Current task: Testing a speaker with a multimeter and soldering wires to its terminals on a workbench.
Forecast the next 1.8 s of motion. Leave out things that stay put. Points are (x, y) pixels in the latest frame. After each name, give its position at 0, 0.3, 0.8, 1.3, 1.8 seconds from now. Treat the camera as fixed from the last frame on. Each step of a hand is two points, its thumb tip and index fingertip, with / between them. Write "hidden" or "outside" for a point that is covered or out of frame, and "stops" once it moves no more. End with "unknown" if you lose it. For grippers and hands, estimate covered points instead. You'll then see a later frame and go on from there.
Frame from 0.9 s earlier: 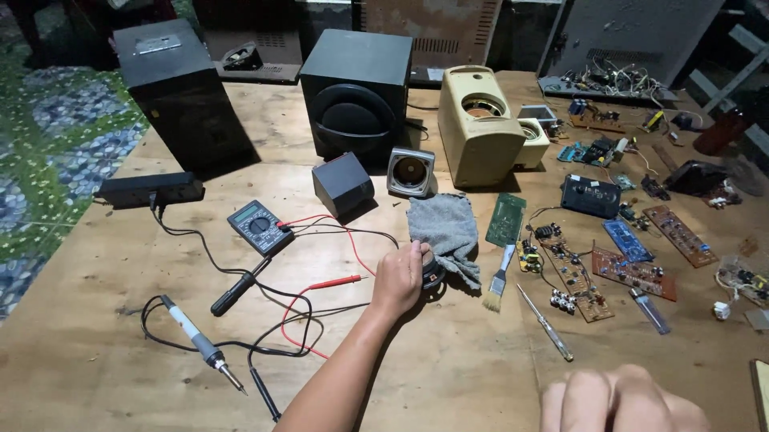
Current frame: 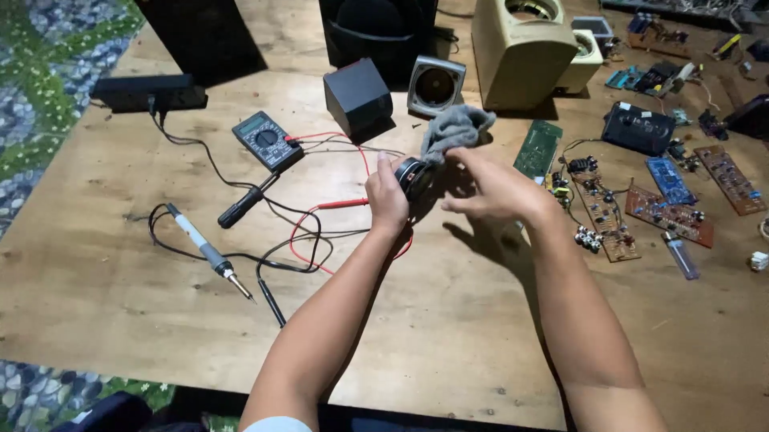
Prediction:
gray cloth rag: (454, 130) (439, 137) (423, 154) (432, 158) (427, 141)
left hand: (385, 152)/(419, 160) (385, 153)/(424, 161) (388, 172)/(408, 184) (396, 165)/(413, 189) (373, 163)/(390, 151)
right hand: (446, 206)/(446, 155) (446, 176)/(443, 168) (427, 174)/(424, 168) (426, 175)/(428, 161) (417, 180)/(416, 168)

